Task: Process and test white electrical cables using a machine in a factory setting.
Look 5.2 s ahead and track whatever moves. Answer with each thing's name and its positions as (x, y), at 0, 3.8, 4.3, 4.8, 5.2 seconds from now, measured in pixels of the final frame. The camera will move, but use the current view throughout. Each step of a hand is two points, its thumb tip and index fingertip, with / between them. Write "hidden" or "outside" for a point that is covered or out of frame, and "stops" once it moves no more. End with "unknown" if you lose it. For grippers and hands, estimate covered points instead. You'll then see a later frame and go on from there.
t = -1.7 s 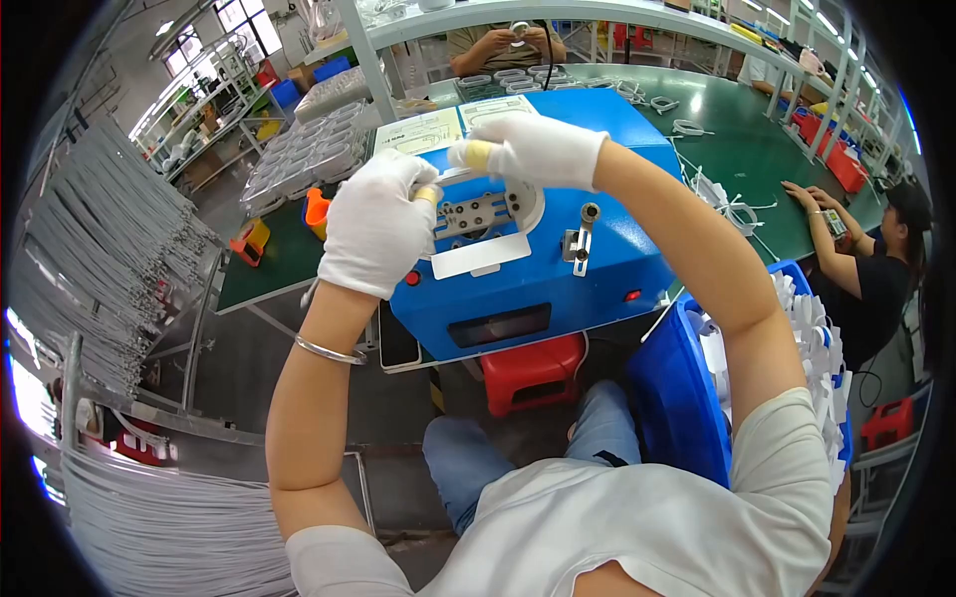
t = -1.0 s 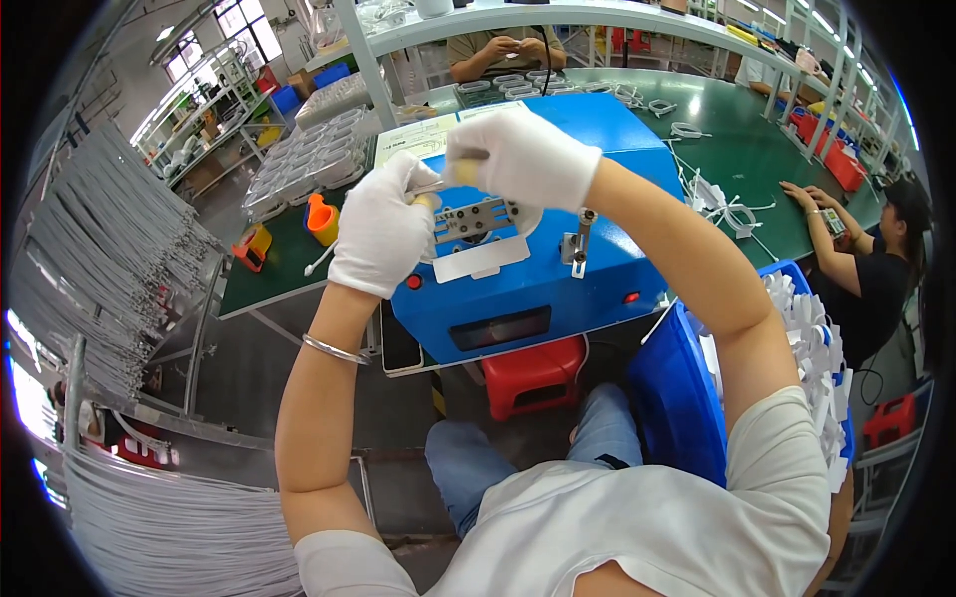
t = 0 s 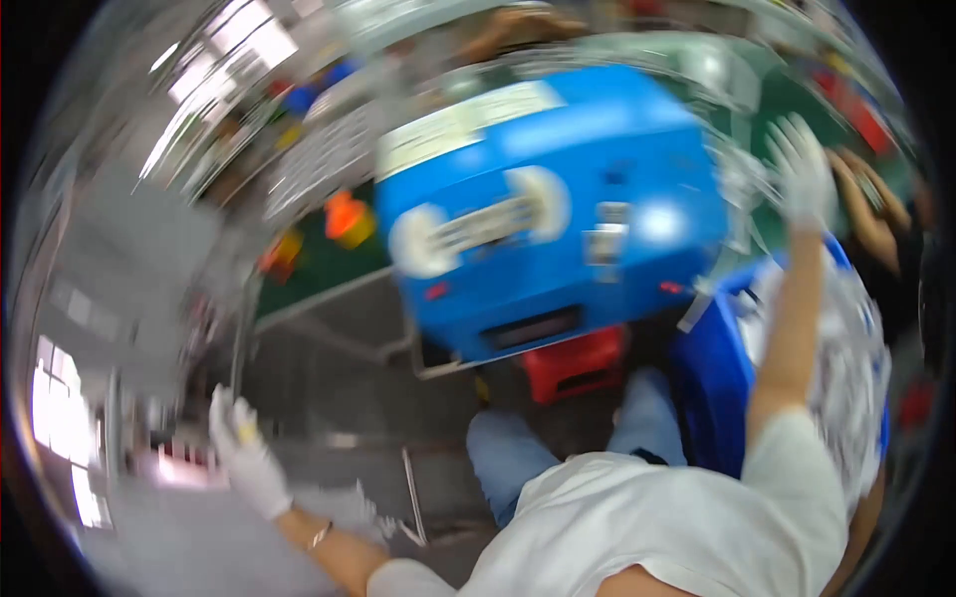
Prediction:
white paper sleeve: hidden hidden (864, 400) (762, 281) (528, 232)
right hand: (797, 151)/(786, 121) (861, 390)/(869, 377) (856, 419)/(862, 404) (775, 264)/(785, 236) (544, 166)/(521, 131)

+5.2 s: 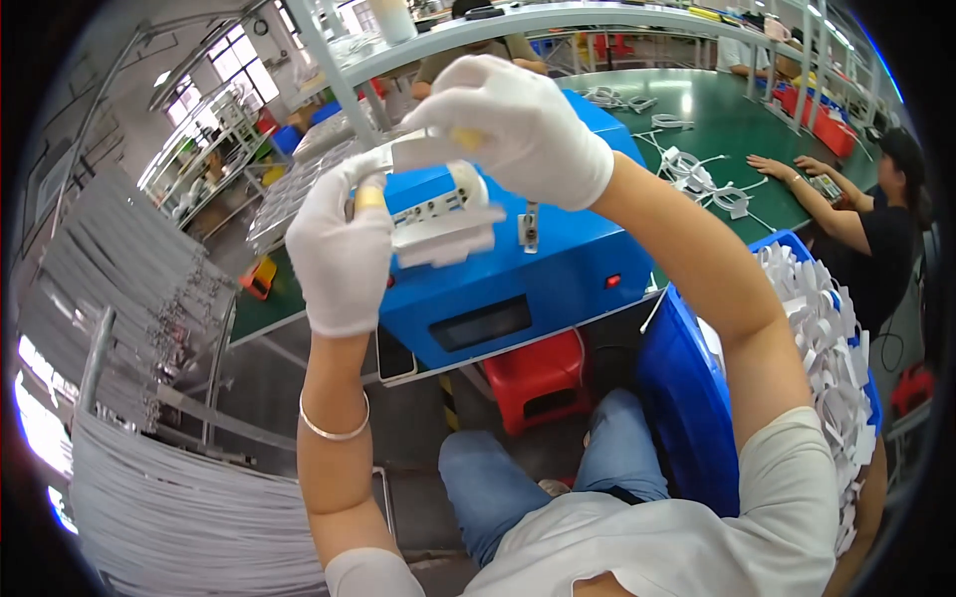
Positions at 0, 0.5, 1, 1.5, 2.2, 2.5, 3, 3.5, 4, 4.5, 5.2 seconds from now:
white paper sleeve: (441, 201) (417, 200) (424, 217) stops
white cable: hidden hidden hidden hidden (242, 487) (329, 438) (529, 391) (511, 364) (622, 272) (632, 216) (671, 220)
left hand: (372, 181)/(372, 160) (357, 197)/(356, 181) (367, 226)/(365, 211) (298, 447)/(285, 441) (250, 493)/(248, 493) (321, 446)/(317, 443) (525, 408)/(532, 406) (326, 249)/(328, 234) (361, 241)/(364, 230) (472, 499)/(470, 484) (459, 495)/(462, 484)
right hand: (442, 145)/(419, 119) (469, 159)/(464, 143) (470, 175)/(467, 167) (601, 337)/(596, 342) (543, 438)/(540, 439) (535, 450)/(529, 448) (526, 382)/(506, 376) (486, 349)/(498, 356) (627, 262)/(616, 260) (574, 166)/(585, 175) (618, 174)/(619, 181)

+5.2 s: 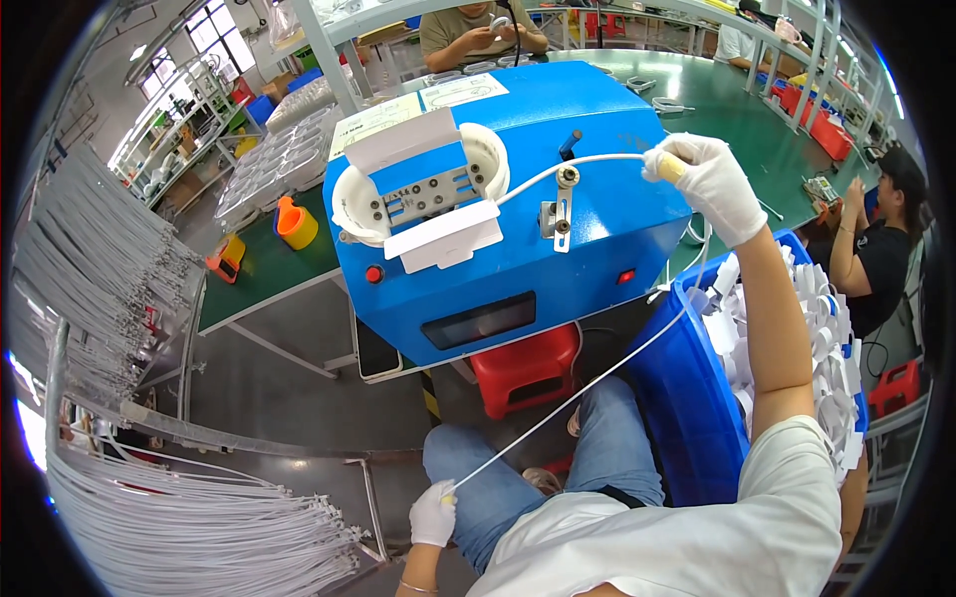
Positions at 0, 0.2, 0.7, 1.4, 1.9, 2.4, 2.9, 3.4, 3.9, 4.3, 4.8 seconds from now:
white paper sleeve: (426, 194) (426, 194) (426, 194) (432, 201) (437, 198) (440, 204) (424, 209) (635, 100) hidden hidden hidden
white cable: (695, 216) (668, 187) (494, 190) (414, 192) (435, 183) (433, 189) (414, 196) (650, 115) hidden hidden hidden
white paper sleeve: hidden hidden hidden hidden hidden hidden hidden hidden (738, 260) (739, 205) (451, 179)
left hand: (448, 495)/(450, 484) (491, 475)/(494, 461) (360, 156)/(393, 124) (355, 178)/(356, 169) (381, 170)/(374, 154) (383, 170)/(375, 150) (323, 159)/(341, 189) (193, 246)/(228, 200) (309, 199)/(318, 174) (456, 243)/(465, 236) (359, 159)/(358, 142)
right hand: (649, 161)/(649, 170) (667, 185)/(665, 199) (561, 70)/(562, 62) (458, 142)/(443, 137) (396, 127)/(408, 128) (415, 135)/(414, 134) (388, 147)/(397, 146) (710, 138)/(714, 127) (749, 255)/(752, 244) (768, 197)/(755, 175) (594, 166)/(553, 143)

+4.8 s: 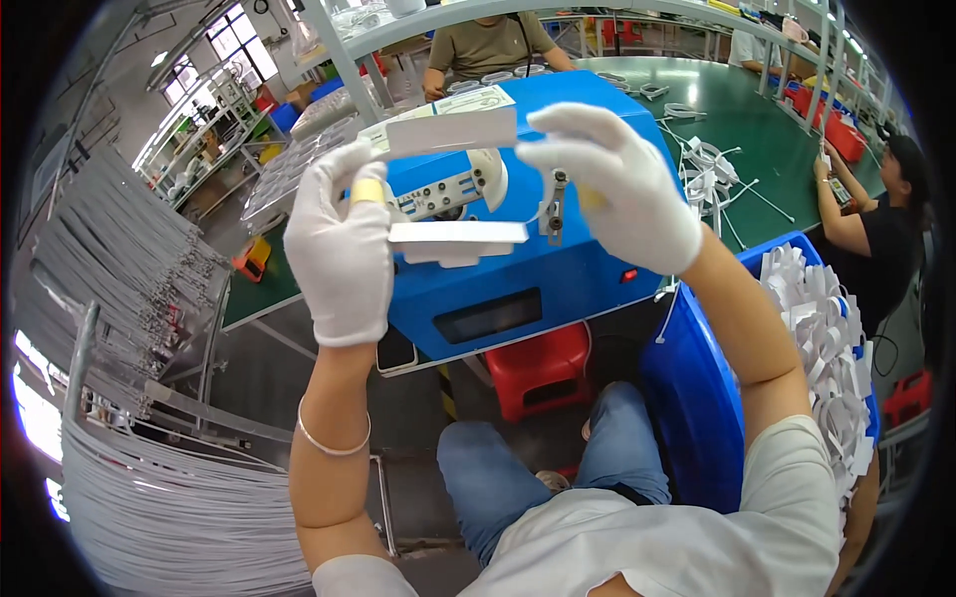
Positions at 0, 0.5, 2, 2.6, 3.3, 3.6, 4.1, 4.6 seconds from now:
white paper sleeve: (453, 182) (432, 196) (437, 189) stops
white cable: hidden hidden (497, 424) (519, 390) (511, 390) (605, 335) (672, 223) (705, 239)
left hand: (378, 166)/(377, 152) (356, 207)/(358, 198) (519, 416)/(547, 418) (372, 257)/(346, 198) (340, 195)/(343, 185) (356, 204)/(364, 195) (395, 434)/(377, 416) (489, 445)/(486, 444)
right hand: (582, 169)/(541, 149) (509, 149)/(498, 143) (518, 378)/(499, 380) (488, 353)/(492, 369) (487, 330)/(477, 360) (587, 291)/(587, 306) (597, 146)/(614, 156) (657, 170)/(658, 183)

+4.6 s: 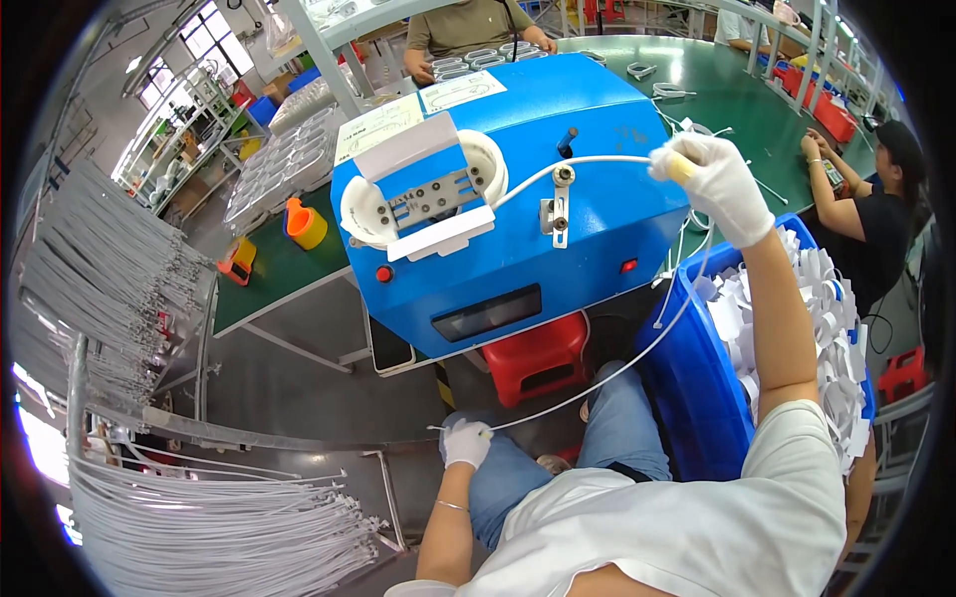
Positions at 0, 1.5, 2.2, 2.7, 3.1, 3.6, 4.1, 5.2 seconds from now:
white paper sleeve: (426, 191) (429, 200) (430, 206) (417, 201) (667, 78) hidden hidden hidden
white cable: (702, 224) (418, 194) (420, 198) (408, 195) (682, 101) hidden hidden hidden
white paper sleeve: hidden hidden hidden hidden hidden hidden (732, 256) (551, 205)
left hand: (489, 435)/(487, 434) (372, 180)/(368, 161) (386, 181)/(379, 167) (296, 178)/(322, 178) (222, 292)/(231, 257) (283, 278)/(292, 247) (309, 285)/(317, 255) (465, 209)/(468, 186)
right hand: (657, 159)/(657, 172) (447, 163)/(448, 153) (428, 156)/(423, 155) (387, 125)/(393, 116) (725, 100)/(721, 100) (762, 262)/(757, 260) (730, 248)/(738, 240) (625, 265)/(629, 261)

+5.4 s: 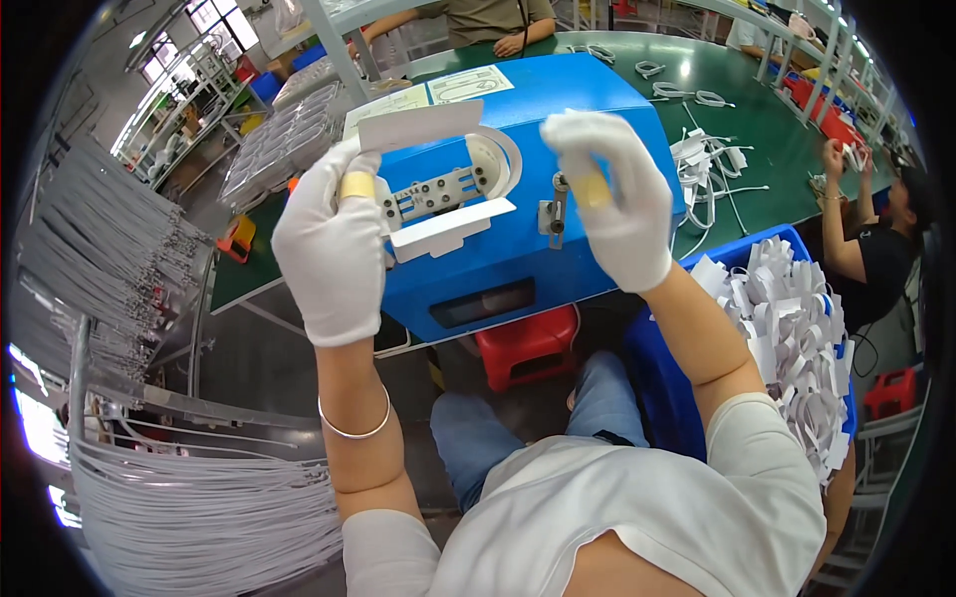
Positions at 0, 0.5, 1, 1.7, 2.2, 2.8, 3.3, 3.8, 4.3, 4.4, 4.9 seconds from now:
white paper sleeve: (436, 179) (425, 191) stops
white cable: hidden hidden hidden (269, 445) (480, 384) (517, 385) (679, 231) (684, 211) (675, 180) (624, 183) (486, 179)
left hand: (369, 161)/(362, 144) (348, 195)/(334, 184) (389, 237)/(353, 205) (315, 440)/(313, 437) (522, 380)/(530, 364) (349, 201)/(350, 191) (493, 342)/(495, 327) (516, 398)/(525, 412) (609, 400)/(601, 408) (616, 415)/(612, 403) (441, 116)/(467, 104)
right hand: (562, 167)/(559, 137) (502, 147)/(496, 138) (522, 144)/(513, 131) (556, 364)/(553, 362) (529, 333)/(513, 340) (510, 340)/(501, 378) (643, 144)/(640, 150) (637, 140)/(634, 150) (695, 188)/(690, 205) (677, 205)/(678, 220) (519, 67)/(519, 60)

